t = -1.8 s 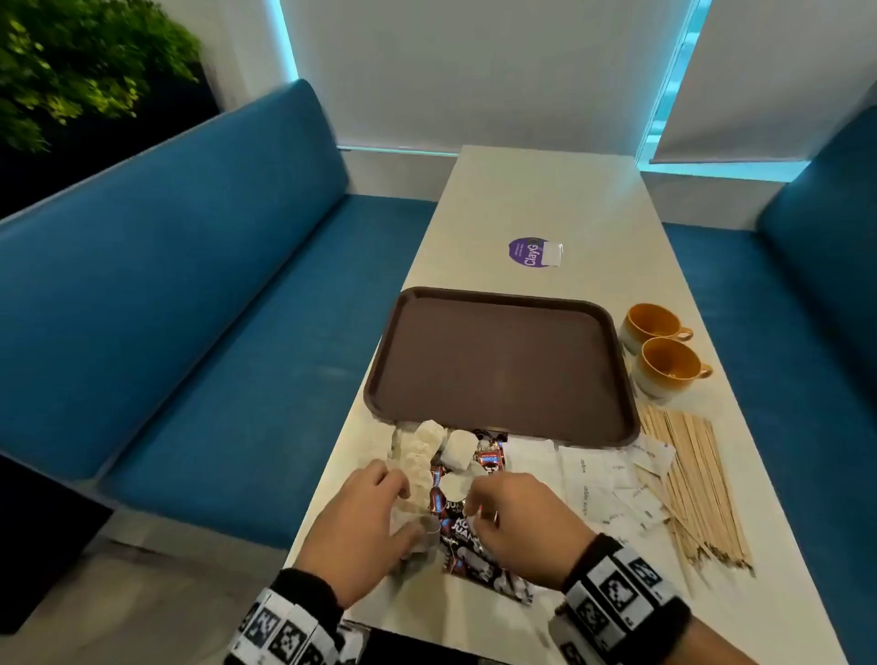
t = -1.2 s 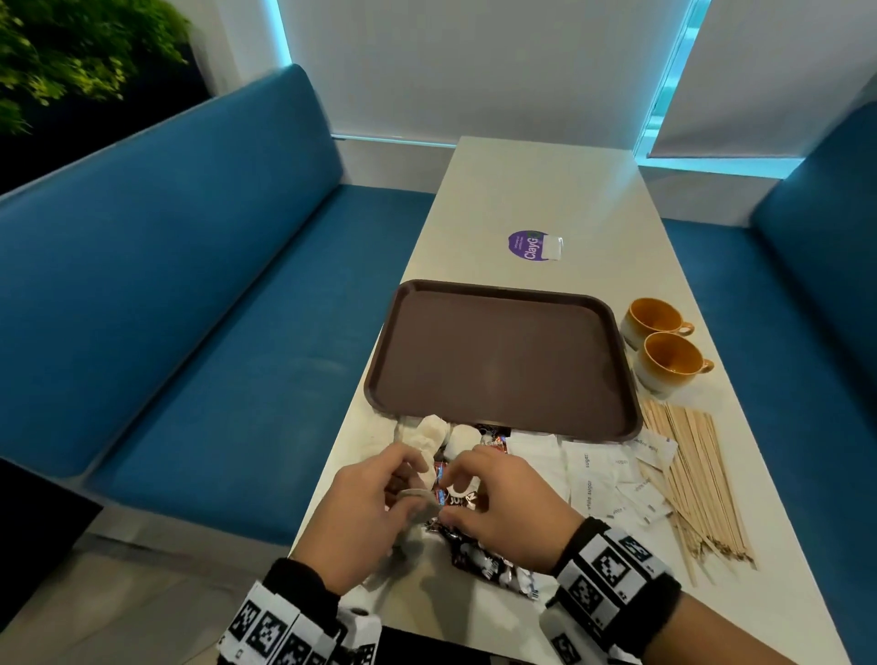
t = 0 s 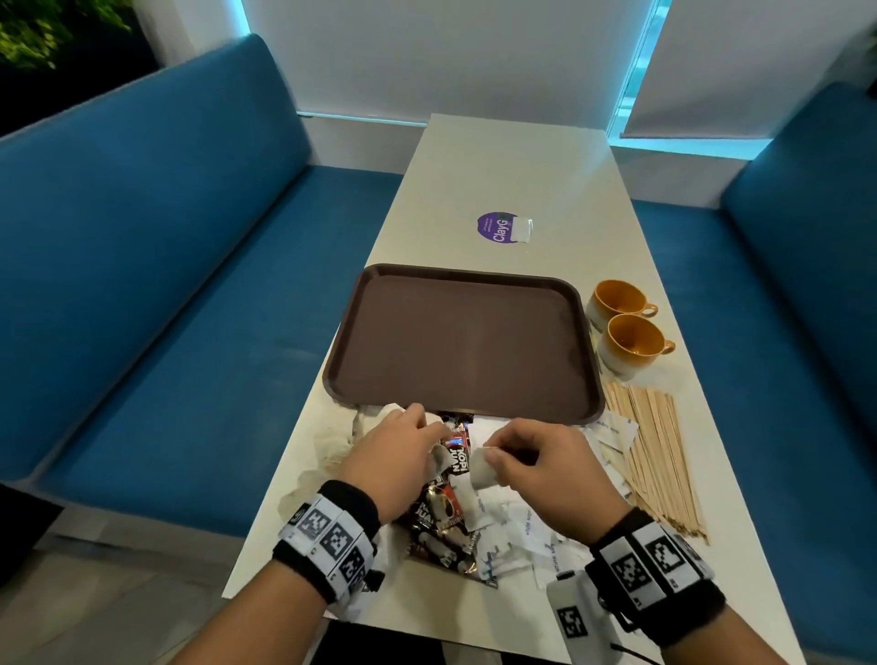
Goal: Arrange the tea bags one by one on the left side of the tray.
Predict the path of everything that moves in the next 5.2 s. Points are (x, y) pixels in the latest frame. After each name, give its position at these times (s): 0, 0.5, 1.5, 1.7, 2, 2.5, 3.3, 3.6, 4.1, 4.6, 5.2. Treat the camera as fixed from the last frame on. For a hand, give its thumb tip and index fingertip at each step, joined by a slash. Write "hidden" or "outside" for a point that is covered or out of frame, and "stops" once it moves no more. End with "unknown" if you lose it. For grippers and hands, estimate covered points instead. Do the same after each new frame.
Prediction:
bunch of tea bags: (482, 468) (480, 482) (450, 489) (451, 493) (458, 503) (445, 502) (486, 467) (481, 474) (451, 494) (430, 496) (420, 513)
left hand: (429, 451)/(456, 435) (445, 467)/(442, 465) (432, 480)/(428, 472) (439, 493)/(440, 475) (447, 484)/(456, 478) (435, 473)/(442, 471) (429, 432)/(428, 420) (438, 426)/(439, 428) (434, 475)/(436, 470) (339, 505)/(346, 479) (344, 496)/(343, 478)
right hand: (489, 451)/(487, 456) (485, 468)/(482, 470) (466, 479)/(466, 472) (465, 483)/(465, 473) (464, 496)/(461, 486) (452, 488)/(450, 483) (500, 456)/(491, 437) (497, 457)/(487, 453) (463, 469)/(455, 463) (444, 475)/(426, 448) (438, 493)/(419, 489)

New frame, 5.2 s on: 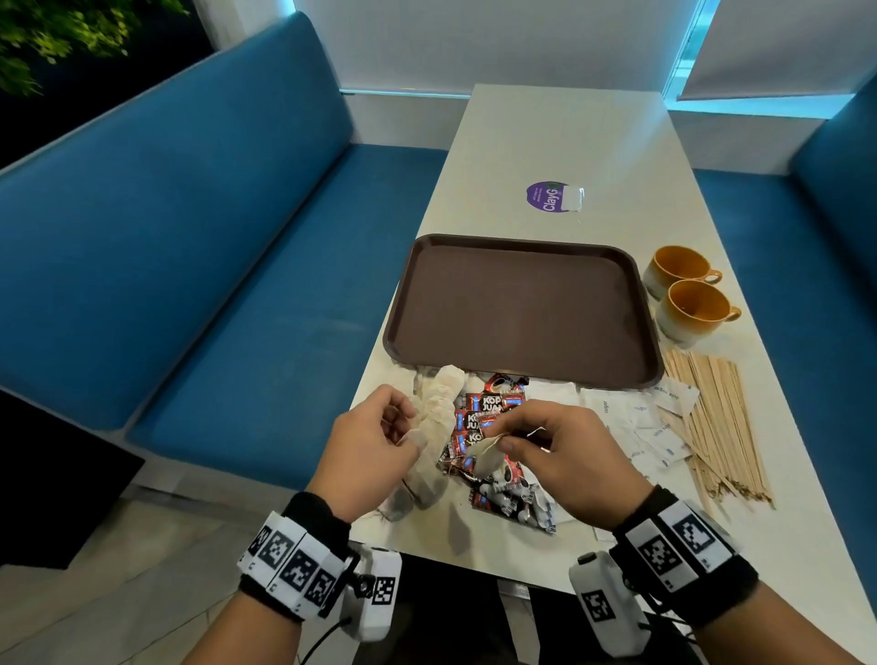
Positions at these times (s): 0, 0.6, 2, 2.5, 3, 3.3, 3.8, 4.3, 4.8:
bunch of tea bags: (488, 458) (483, 483) (480, 478) (479, 477) (456, 504) (453, 510) (466, 492) (474, 484) (474, 481)
left hand: (414, 442)/(414, 424) (457, 446)/(454, 420) (463, 459)/(457, 446) (386, 480)/(382, 456) (391, 485)/(381, 485) (413, 470)/(403, 477) (427, 472)/(442, 473) (382, 464)/(374, 449) (404, 442)/(398, 450)
right hand: (504, 441)/(488, 435) (493, 458)/(478, 453) (491, 456)/(467, 415) (489, 457)/(482, 456) (457, 478)/(448, 479) (457, 487)/(449, 484) (471, 468)/(453, 456) (480, 462)/(464, 458) (482, 459)/(466, 454)

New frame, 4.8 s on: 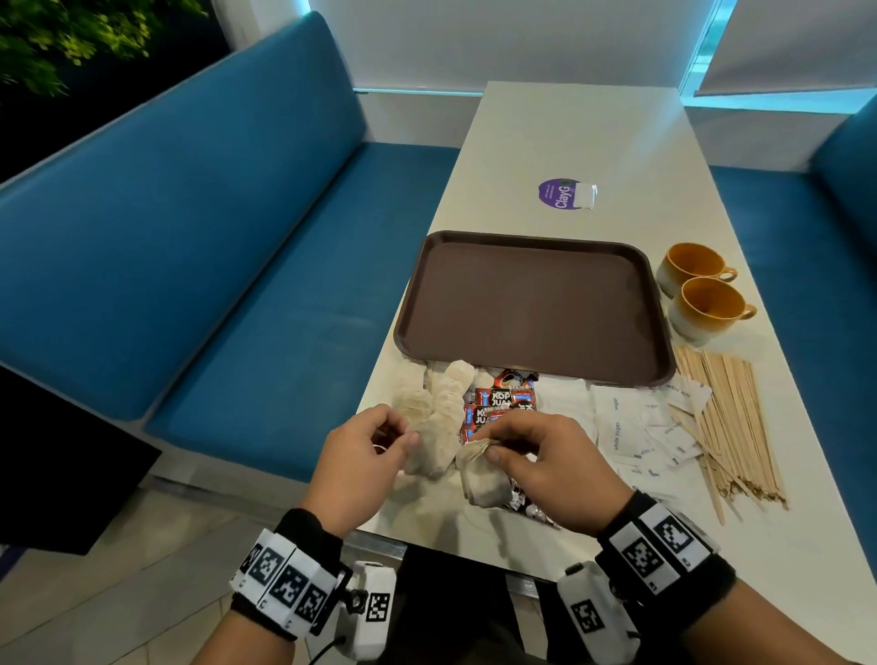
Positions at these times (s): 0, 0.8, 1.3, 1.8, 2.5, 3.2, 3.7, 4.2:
bunch of tea bags: (482, 473) (538, 408) (508, 309) (470, 285) (448, 282) (408, 283) (391, 268) (402, 293)
white tea bag: hidden hidden hidden hidden hidden (487, 326) (487, 328) (441, 229)
left hand: (414, 434)/(408, 442) (522, 365)/(535, 376) (519, 320)/(528, 301) (483, 279)/(483, 283) (454, 279)/(466, 275) (412, 278)/(422, 281) (393, 266)/(404, 269) (406, 292)/(411, 284)
right hand: (491, 452)/(474, 446) (546, 391)/(538, 380) (528, 309)/(525, 283) (494, 272)/(491, 268) (475, 266)/(474, 262) (484, 322)/(480, 303) (495, 316)/(490, 313) (447, 224)/(445, 225)

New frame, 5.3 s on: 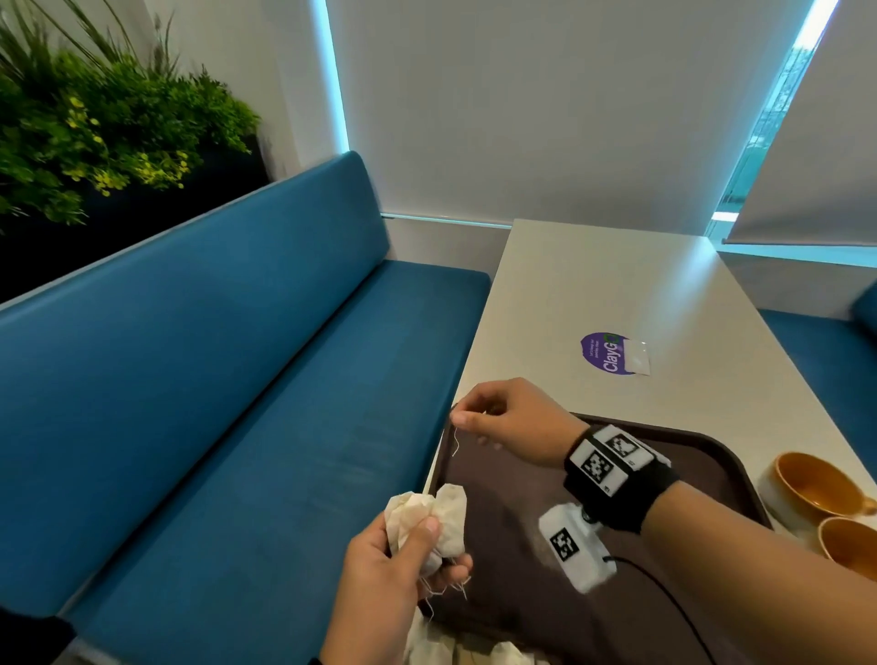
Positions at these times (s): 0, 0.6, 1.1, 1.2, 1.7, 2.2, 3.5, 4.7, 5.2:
bunch of tea bags: (426, 522) (420, 543) (405, 541) (404, 546) (402, 547) (405, 549) (425, 554) (388, 547) (403, 545)
white tea bag: hidden (468, 539) (473, 492) (480, 460) (466, 434) (471, 420) stops
white tea bag: hidden hidden hidden hidden hidden hidden (478, 546) (466, 435) (466, 441)
left hand: (434, 521)/(439, 510) (427, 517)/(454, 521) (445, 545)/(439, 533) (436, 543)/(435, 537) (428, 535)/(434, 540) (429, 563)/(432, 537) (460, 561)/(462, 548) (403, 557)/(417, 541) (421, 547)/(431, 540)
right hand: (453, 416)/(455, 419) (479, 513)/(477, 514) (485, 462)/(482, 473) (492, 436)/(491, 448) (467, 414)/(471, 423) (474, 401)/(476, 404) (485, 515)/(477, 526) (467, 418)/(471, 424) (455, 409)/(461, 413)

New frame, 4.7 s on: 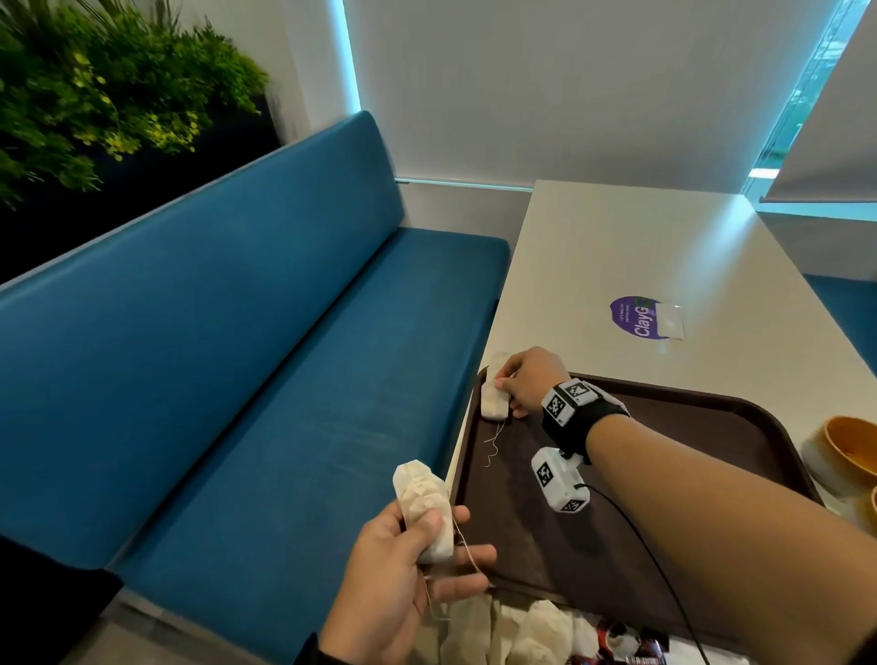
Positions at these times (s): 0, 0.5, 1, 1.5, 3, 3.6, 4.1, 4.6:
bunch of tea bags: (423, 506) (440, 504) (454, 503) (460, 506) (431, 511) (491, 516) (478, 529) (438, 510)
white tea bag: hidden hidden (493, 527) (512, 508) (494, 416) stops
white tea bag: hidden hidden hidden hidden hidden hidden (527, 532) (518, 443)
left hand: (440, 516)/(453, 501) (459, 506)/(467, 500) (504, 522)/(490, 505) (519, 538)/(501, 514) (446, 541)/(459, 513) (524, 560)/(525, 530) (534, 565)/(521, 541) (455, 538)/(466, 527)
right hand: (495, 382)/(499, 389) (486, 372)/(492, 376) (502, 494)/(500, 500) (536, 486)/(531, 500) (501, 393)/(517, 394) (510, 519)/(516, 508) (535, 501)/(533, 508) (521, 429)/(526, 436)

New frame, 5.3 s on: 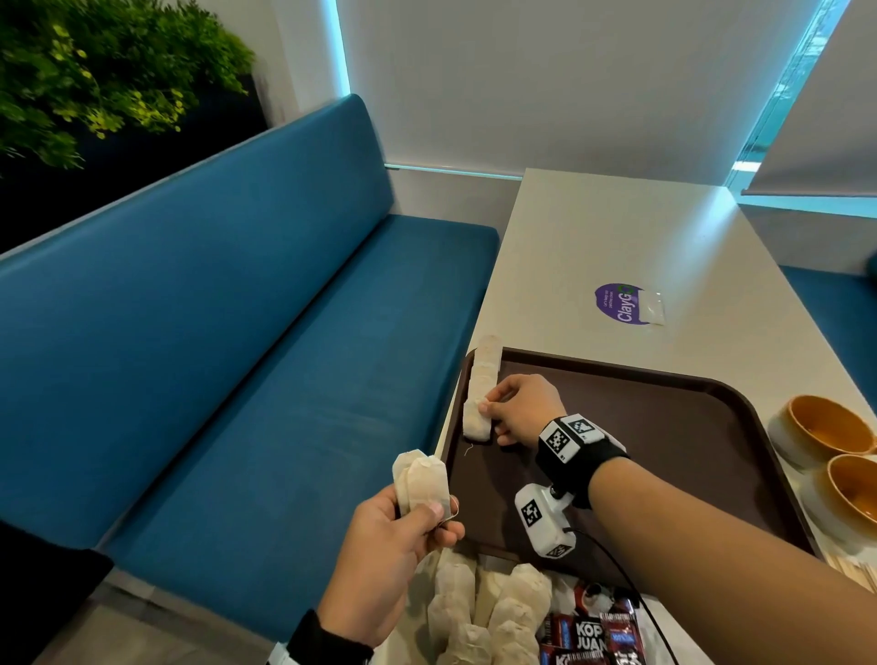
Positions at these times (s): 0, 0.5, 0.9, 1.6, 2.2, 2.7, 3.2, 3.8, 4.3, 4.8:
bunch of tea bags: (422, 484) (418, 482) (449, 484) (425, 482) (410, 489) (406, 490) (429, 486) (425, 488) (410, 495) (400, 501)
white tea bag: hidden hidden hidden (491, 465) (472, 439) stops
white tea bag: hidden hidden hidden hidden hidden hidden hidden (484, 475) (470, 460) (469, 450)
left hand: (436, 508)/(444, 495) (421, 512)/(438, 489) (463, 509)/(471, 486) (448, 495)/(456, 485) (426, 505)/(438, 500) (418, 512)/(436, 502) (434, 509)/(453, 494) (450, 502)/(469, 502) (426, 511)/(447, 506) (411, 522)/(434, 507)
right hand: (482, 407)/(490, 406) (486, 382)/(497, 391) (470, 461)/(469, 458) (505, 445)/(506, 449) (471, 419)/(476, 424) (470, 416)/(480, 413) (465, 418)/(470, 425) (499, 446)/(499, 454) (474, 440)/(476, 448) (469, 428)/(478, 428)

